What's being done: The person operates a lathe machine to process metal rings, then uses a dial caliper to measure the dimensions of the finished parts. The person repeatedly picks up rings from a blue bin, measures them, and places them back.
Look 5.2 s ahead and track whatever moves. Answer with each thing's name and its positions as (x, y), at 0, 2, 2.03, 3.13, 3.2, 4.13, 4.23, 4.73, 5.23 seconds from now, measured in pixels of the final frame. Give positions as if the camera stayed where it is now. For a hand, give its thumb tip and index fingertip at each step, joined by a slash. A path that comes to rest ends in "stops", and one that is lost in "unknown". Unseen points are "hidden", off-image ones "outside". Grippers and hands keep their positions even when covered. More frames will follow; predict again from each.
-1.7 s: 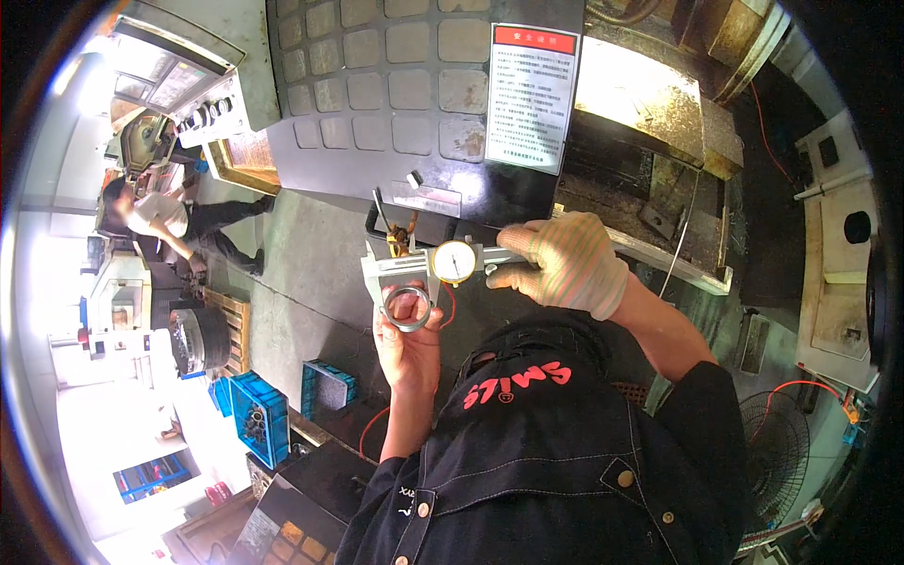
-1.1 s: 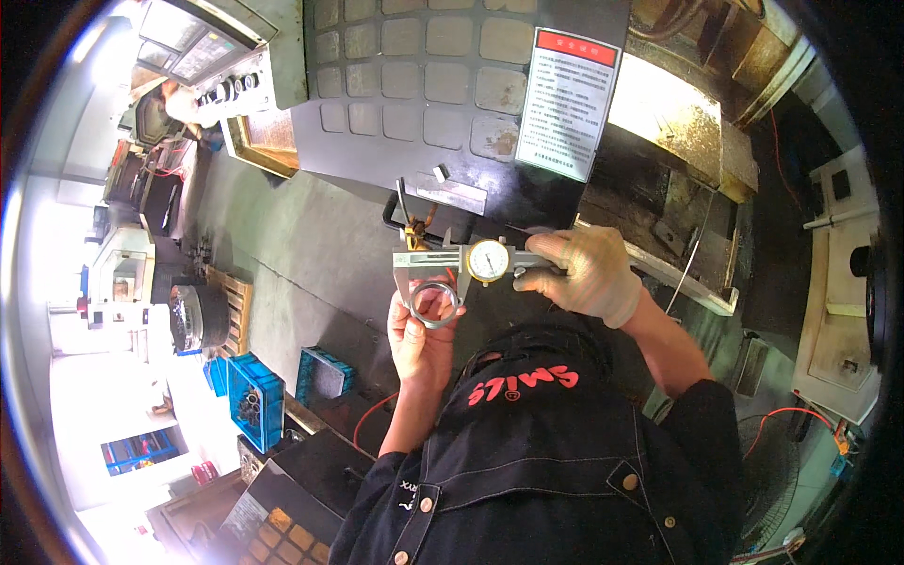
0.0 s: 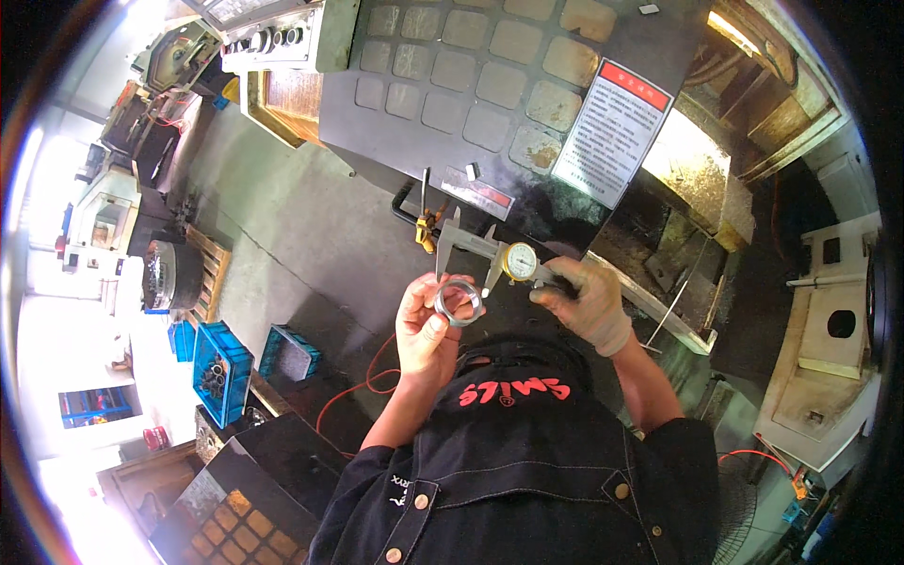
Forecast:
silver metal ring: (458, 302) (382, 312) (377, 310) (351, 262) (347, 261) hidden hidden hidden hidden
steel dial caliper: (518, 261) (444, 261) (451, 252) (444, 282) (446, 276) (422, 257) (417, 255) (406, 225) (400, 258)
yellow air blow gun with orange hose: (425, 229) (441, 259) (442, 260) (441, 304) (444, 298) (429, 278) (425, 277) (385, 343) (358, 349)
left hand: (435, 320)/(437, 278) (376, 319)/(382, 287) (365, 317)/(373, 284) (350, 266)/(343, 244) (346, 265)/(343, 244) (459, 319)/(429, 279) (453, 318)/(425, 279) (394, 367)/(392, 357) (372, 373)/(371, 365)
right hand: (530, 301)/(546, 276) (444, 296)/(434, 263) (449, 295)/(434, 262) (446, 330)/(454, 326) (446, 326)/(455, 324) (419, 314)/(424, 278) (417, 313)/(416, 279) (422, 256)/(429, 246) (425, 275)/(423, 273)

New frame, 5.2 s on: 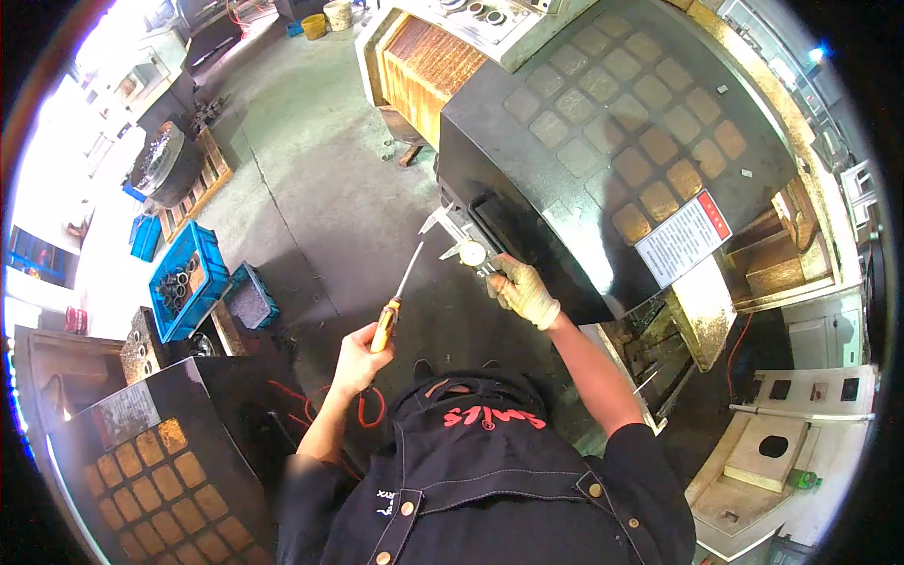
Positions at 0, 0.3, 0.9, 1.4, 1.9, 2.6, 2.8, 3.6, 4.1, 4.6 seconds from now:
steel dial caliper: (472, 253) (472, 251) (449, 261) (450, 277) (460, 280) (463, 262) (470, 263) (521, 307) (565, 350) (555, 353)
yellow air blow gun with orange hose: (387, 319) (382, 322) (381, 339) (361, 332) (371, 330) (397, 353) (394, 345) (430, 336) (488, 255) (480, 240)
left hand: (391, 348)/(391, 340) (385, 353)/(383, 345) (376, 368)/(375, 362) (357, 366)/(363, 356) (366, 363)/(375, 352) (384, 381)/(392, 369) (382, 377)/(393, 365) (430, 358)/(428, 338) (498, 261)/(496, 237) (490, 257)/(476, 219)
right hand: (488, 278)/(486, 275) (487, 279)/(483, 279) (466, 285)/(464, 287) (471, 299)/(466, 298) (479, 299)/(475, 298) (476, 279)/(469, 286) (484, 282)/(476, 290) (529, 326)/(527, 333) (569, 367)/(562, 367) (561, 368)/(560, 365)

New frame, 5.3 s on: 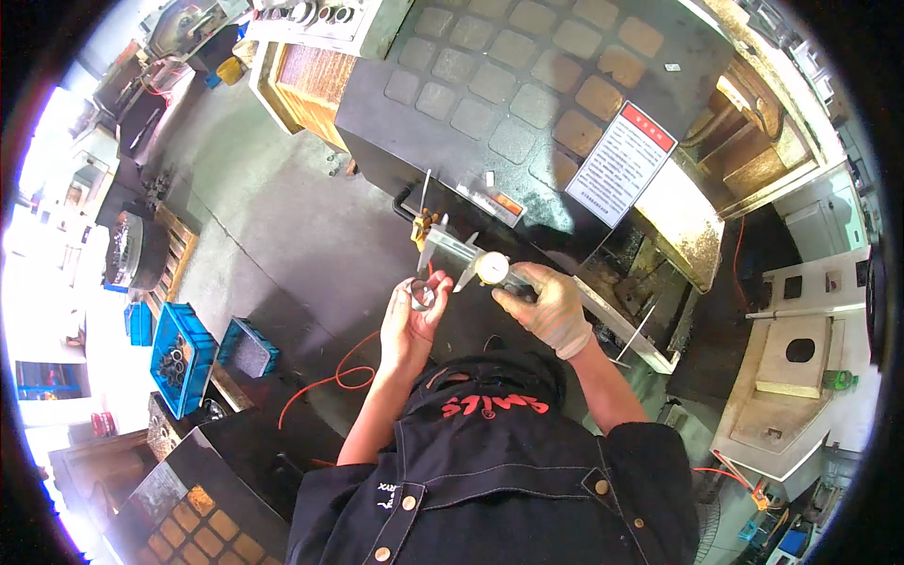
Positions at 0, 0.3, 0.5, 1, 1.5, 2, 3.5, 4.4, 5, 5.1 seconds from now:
silver metal ring: (420, 294) (416, 296) (413, 290) (422, 307) (444, 313) (445, 311) (430, 302) (409, 306) stops
steel dial caliper: (490, 267) (485, 261) (484, 262) (491, 282) (506, 290) (509, 290) (498, 286) (472, 294) stops
left hand: (403, 291)/(418, 280) (383, 288)/(412, 267) (385, 297)/(404, 262) (413, 334)/(412, 277) (445, 342)/(439, 281) (453, 341)/(436, 280) (445, 320)/(430, 285) (403, 303)/(407, 289) (415, 322)/(402, 283) (416, 326)/(404, 284)
right hand: (498, 295)/(508, 275) (498, 292)/(508, 261) (498, 293)/(510, 255) (502, 316)/(503, 282) (511, 324)/(512, 291) (513, 323)/(518, 289) (508, 320)/(512, 294) (481, 324)/(490, 312) stops

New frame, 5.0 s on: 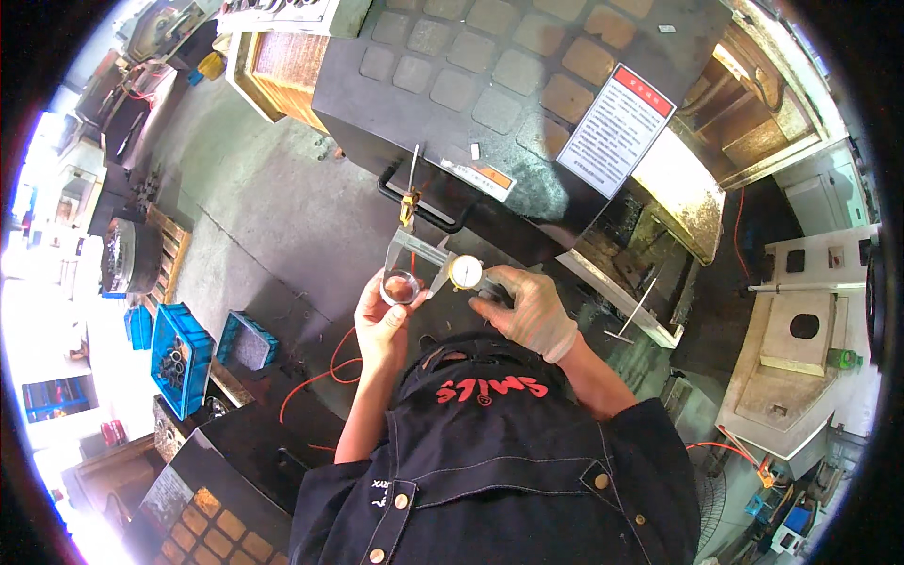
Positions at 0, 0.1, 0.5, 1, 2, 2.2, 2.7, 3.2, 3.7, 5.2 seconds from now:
silver metal ring: (400, 288) (401, 290) (412, 292) (415, 289) (417, 287) (420, 286) (419, 286) (406, 291) (402, 305) (403, 312)
left hand: (402, 308)/(388, 267) (403, 313)/(390, 269) (415, 320)/(395, 273) (415, 319)/(402, 271) (420, 315)/(405, 267) (421, 314)/(406, 267) (423, 313)/(408, 266) (407, 319)/(390, 275) (405, 338)/(381, 283) (405, 343)/(382, 292)
right hand: (478, 304)/(484, 282) (477, 309)/(484, 290) (483, 314)/(489, 293) (482, 312)/(493, 288) (484, 308)/(500, 285) (485, 307)/(501, 285) (488, 304)/(503, 280) (483, 299)/(502, 266) (485, 308)/(507, 279) (483, 316)/(502, 282)

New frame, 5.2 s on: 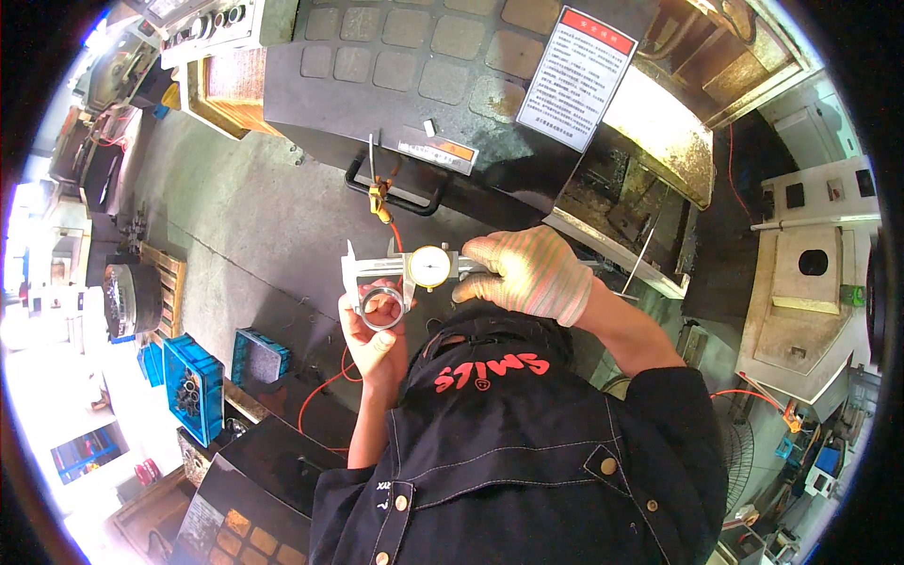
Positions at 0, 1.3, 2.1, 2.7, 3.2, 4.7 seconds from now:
steel dial caliper: (428, 266) (414, 255) (432, 256) (448, 260) (446, 262) (441, 267)
left hand: (388, 340)/(359, 290) (364, 319)/(359, 285) (378, 320)/(366, 289) (393, 326)/(374, 297) (389, 328)/(374, 296) (387, 336)/(368, 298)
right hand: (463, 299)/(479, 260) (446, 285)/(471, 251) (459, 290)/(476, 258) (463, 292)/(476, 261) (465, 296)/(475, 257) (472, 299)/(476, 254)

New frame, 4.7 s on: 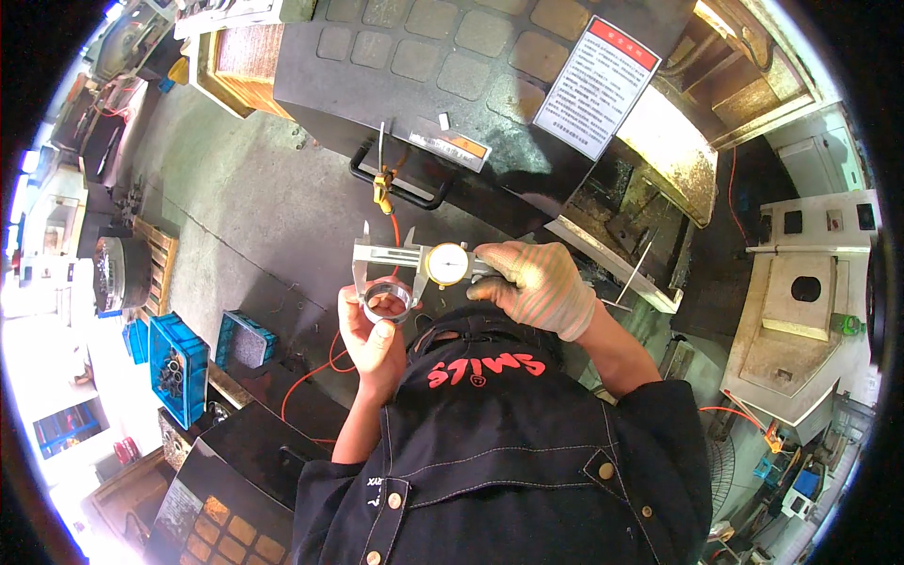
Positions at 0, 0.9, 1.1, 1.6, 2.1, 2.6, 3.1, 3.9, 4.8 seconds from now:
silver metal ring: (387, 301) (385, 302) (385, 301) (384, 298) (383, 299) (390, 303) (413, 311) stops
steel dial caliper: (445, 263) (445, 265) (444, 264) (444, 260) (440, 261) (447, 263) (468, 271) stops
left hand: (386, 329)/(368, 288) (384, 330)/(368, 287) (384, 329)/(367, 286) (386, 324)/(369, 286) (379, 323)/(363, 282) (391, 331)/(373, 290) (419, 345)/(398, 295) (408, 350)/(397, 286) (406, 354)/(404, 286)
right hand: (475, 297)/(481, 252) (476, 299)/(481, 254) (476, 299)/(481, 254) (473, 295)/(479, 248) (470, 293)/(479, 256) (473, 302)/(478, 262) (485, 306)/(481, 281) stops

